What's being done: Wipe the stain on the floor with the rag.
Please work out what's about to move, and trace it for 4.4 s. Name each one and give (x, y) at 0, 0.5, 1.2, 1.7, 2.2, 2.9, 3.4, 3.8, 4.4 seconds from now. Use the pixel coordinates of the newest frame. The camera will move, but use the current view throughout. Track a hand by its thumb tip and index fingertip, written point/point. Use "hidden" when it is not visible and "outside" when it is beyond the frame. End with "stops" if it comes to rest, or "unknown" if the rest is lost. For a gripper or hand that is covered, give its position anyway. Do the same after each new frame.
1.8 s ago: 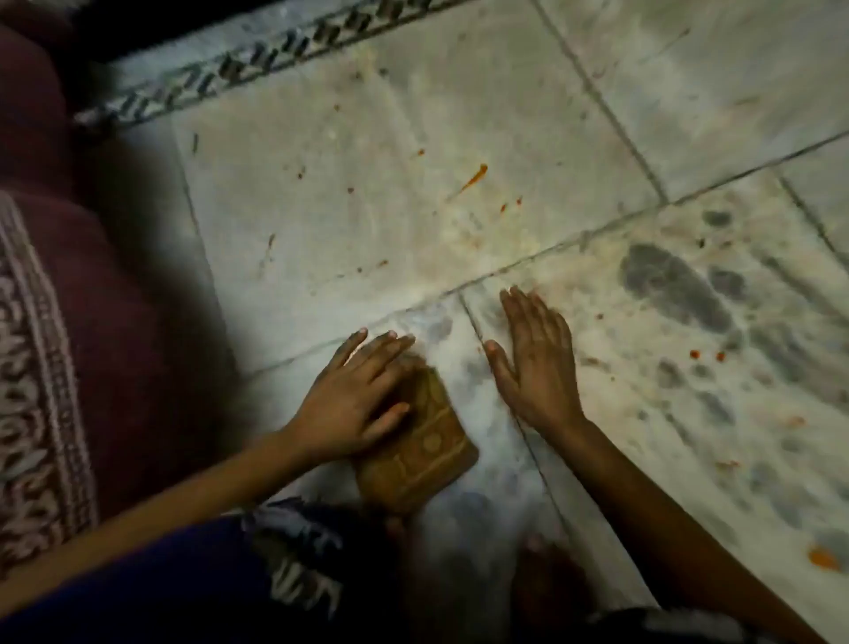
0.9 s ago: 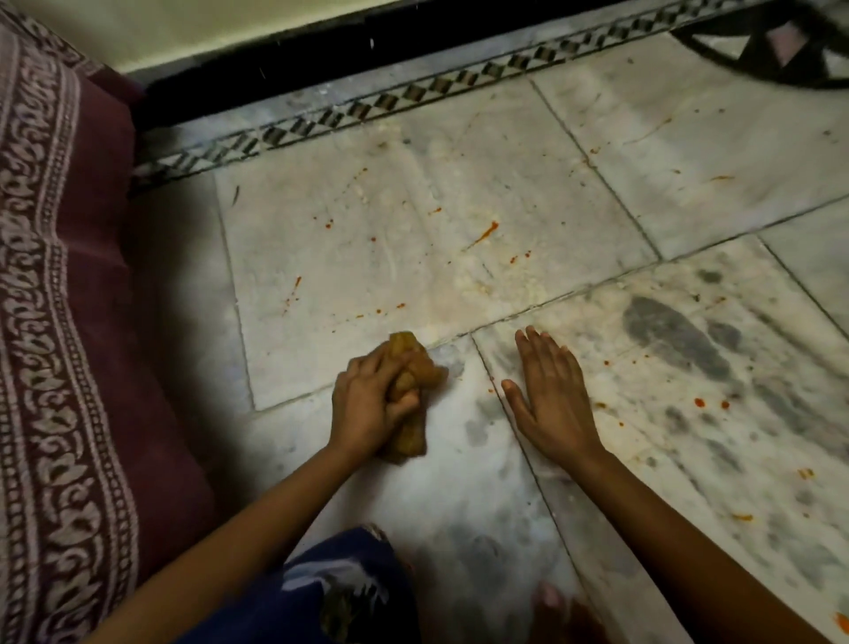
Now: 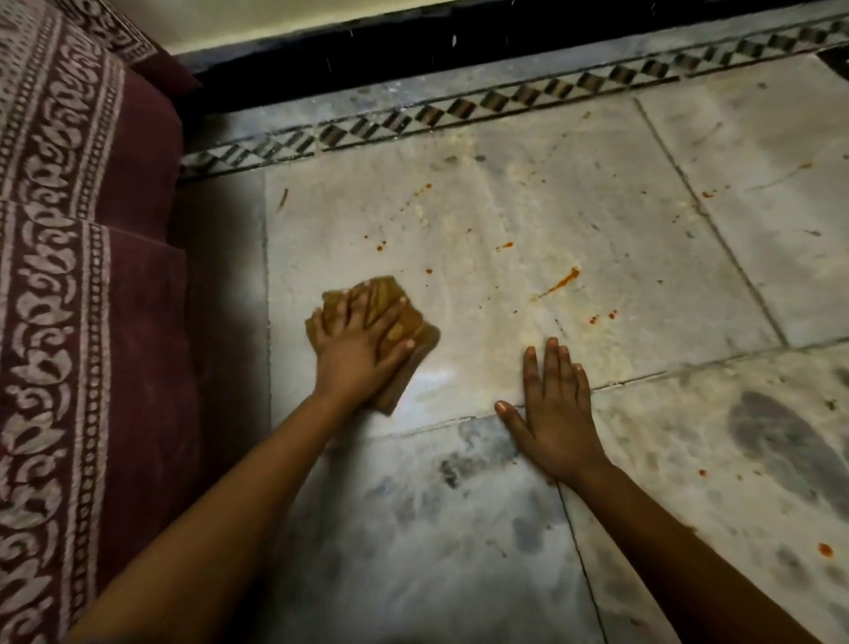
mustard-brown rag: (375, 341) (361, 365) (374, 373) (341, 311) (336, 280) (420, 283) (396, 238) (356, 215) (396, 177)
left hand: (409, 339)/(400, 299) (397, 367)/(383, 315) (414, 379)/(404, 322) (380, 315)/(376, 270) (375, 280)/(358, 243) (460, 303)/(450, 249) (436, 250)/(421, 210) (393, 220)/(374, 189) (430, 178)/(414, 149)
right hand: (499, 390)/(531, 352) (497, 390)/(529, 357) (490, 394)/(528, 345) (467, 388)/(500, 328) (454, 381)/(470, 337) (482, 364)/(500, 323) (498, 347)/(523, 310) stops

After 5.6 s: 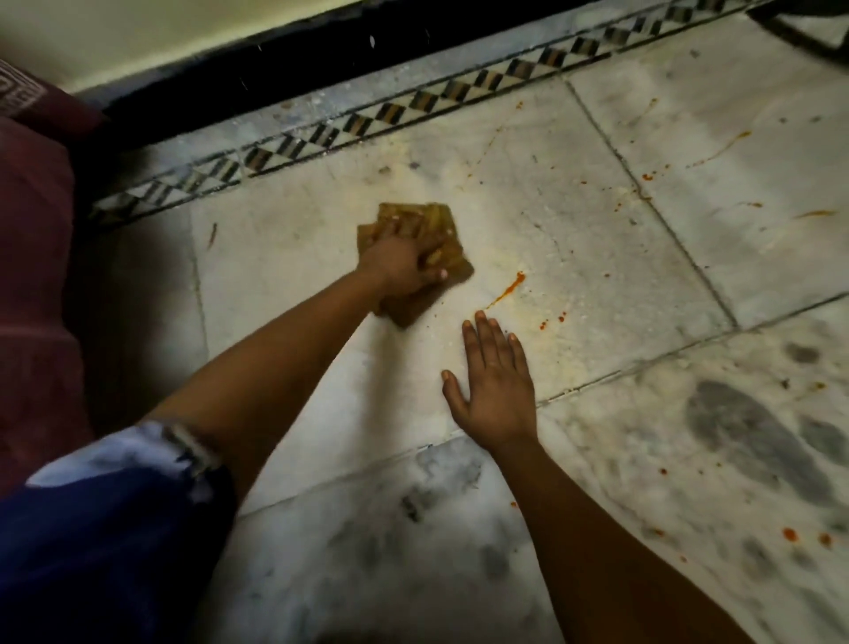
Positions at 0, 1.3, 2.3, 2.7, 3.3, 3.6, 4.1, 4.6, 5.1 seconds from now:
mustard-brown rag: (415, 259) (440, 311) (521, 269) (487, 257) (504, 248) (483, 322) (594, 304) (598, 285) (623, 243)
left hand: (446, 270)/(442, 227) (477, 329)/(473, 283) (562, 280)/(547, 248) (525, 272)/(516, 235) (546, 263)/(537, 229) (510, 353)/(520, 309) (619, 338)/(631, 300) (625, 319)/(636, 278) (658, 271)/(663, 234)
right hand: (449, 369)/(470, 328) (540, 365)/(588, 327) (579, 368)/(640, 332) (580, 367)/(640, 332) (579, 367)/(640, 332) (599, 367)/(642, 329) (639, 351)/(703, 332) (643, 350)/(703, 334) (657, 330)/(703, 308)

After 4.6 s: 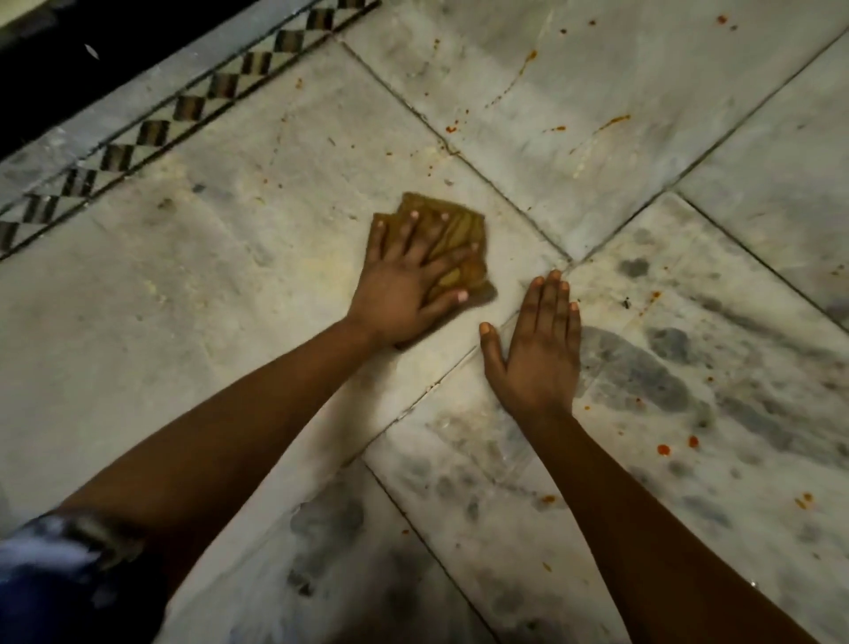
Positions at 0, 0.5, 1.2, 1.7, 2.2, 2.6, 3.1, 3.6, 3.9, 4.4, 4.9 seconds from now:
mustard-brown rag: (430, 263) (442, 209) (432, 189) (392, 200) (383, 215) (390, 134) (427, 152) (359, 189) (324, 122) (259, 167) (177, 188)
left hand: (464, 291)/(467, 242) (481, 229)/(480, 186) (460, 210)/(462, 169) (420, 220)/(424, 178) (411, 235)/(415, 188) (429, 143)/(417, 106) (467, 162)/(458, 121) (393, 202)/(387, 157) (365, 124)/(342, 92) (301, 169)/(276, 136) (219, 176)/(186, 151)
right hand: (490, 317)/(544, 279) (499, 291)/(538, 252) (497, 292)/(532, 247) (497, 292)/(553, 252) (455, 252)/(495, 207) (429, 241)/(464, 198) (429, 246)/(464, 205) (429, 247)/(465, 203) (428, 246)/(464, 203) (427, 245)/(465, 206) (368, 235)/(421, 196)

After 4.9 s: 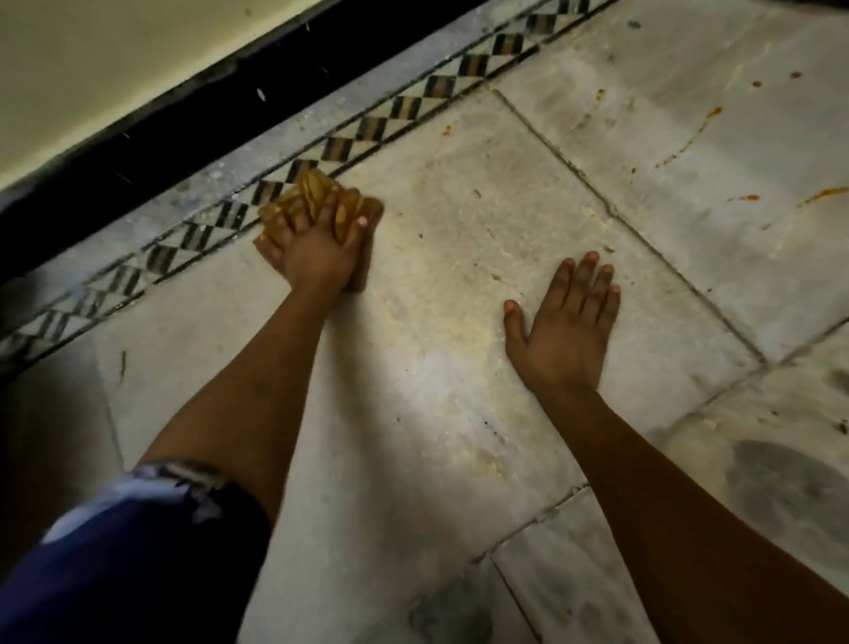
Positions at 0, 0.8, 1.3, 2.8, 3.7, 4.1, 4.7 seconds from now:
mustard-brown rag: (320, 228) (467, 153) (451, 133) (580, 328) (589, 167) (609, 157) (634, 135)
left hand: (361, 220)/(331, 192) (517, 158)/(498, 124) (495, 144)/(478, 107) (614, 320)/(589, 264) (642, 170)/(624, 128) (665, 187)/(653, 135) (673, 174)/(671, 118)
right hand: (513, 300)/(574, 262) (514, 300)/(564, 256) (515, 299)/(561, 257) (783, 429)/(822, 368) (785, 266)/outside (777, 251)/outside (781, 246)/outside

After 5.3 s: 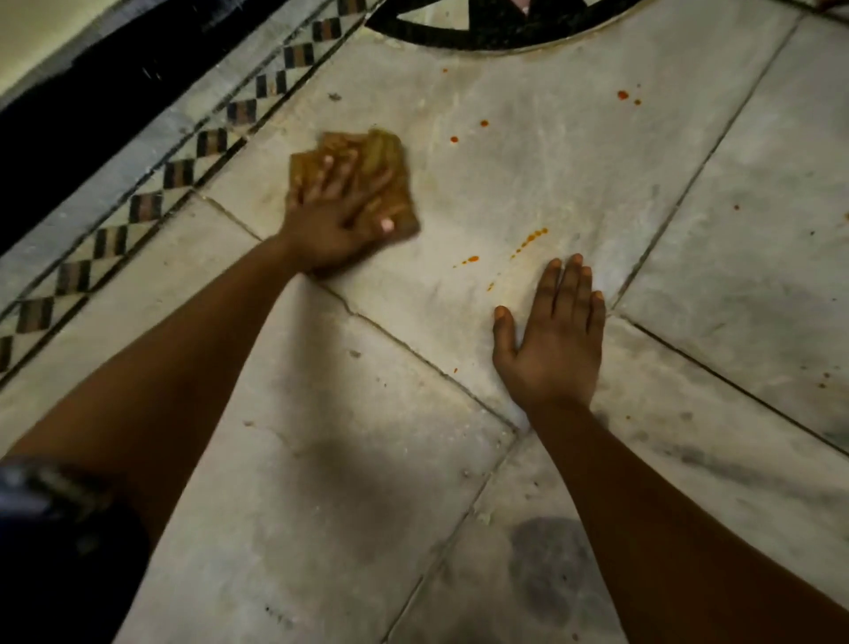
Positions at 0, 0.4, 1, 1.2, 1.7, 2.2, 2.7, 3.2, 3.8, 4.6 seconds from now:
mustard-brown rag: (354, 197) (361, 231) (360, 166) (381, 121) (461, 95) (441, 67) (496, 42) (515, 62) (558, 88) (584, 59)
left hand: (394, 222)/(387, 168) (398, 255)/(393, 200) (406, 171)/(384, 128) (432, 123)/(406, 84) (515, 110)/(499, 69) (494, 80)/(474, 42) (543, 62)/(532, 20) (564, 75)/(554, 38) (600, 112)/(596, 62) (627, 71)/(622, 36)
right hand: (506, 306)/(562, 263) (504, 306)/(562, 262) (558, 244)/(631, 203) (562, 245)/(628, 202) (562, 242)/(627, 206) (558, 244)/(625, 212) stops

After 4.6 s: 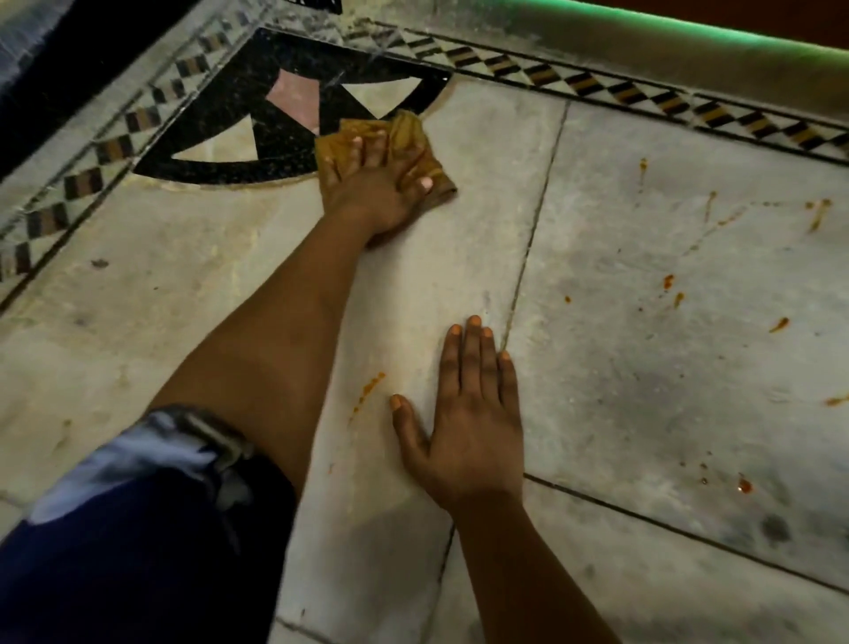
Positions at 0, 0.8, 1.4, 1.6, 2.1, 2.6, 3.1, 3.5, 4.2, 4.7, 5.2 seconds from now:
mustard-brown rag: (385, 173) (376, 230) (409, 174) (436, 129) (362, 268) (338, 316) (295, 332) (251, 418) (270, 399) (192, 435) (157, 455)
left hand: (428, 180)/(416, 145) (411, 261)/(414, 211) (454, 191)/(442, 143) (484, 145)/(464, 105) (404, 293)/(400, 237) (380, 341)/(379, 280) (349, 347)/(329, 287) (304, 417)/(264, 341) (338, 384)/(304, 326) (263, 401)/(213, 358) (221, 416)/(171, 373)
right hand: (401, 391)/(459, 328) (399, 391)/(461, 329) (398, 390)/(460, 329) (408, 393)/(458, 338) (397, 393)/(458, 333) (401, 398)/(457, 322) (412, 390)/(459, 324) (418, 440)/(456, 370) (415, 452)/(454, 375) (416, 442)/(455, 374) (419, 435)/(460, 368)

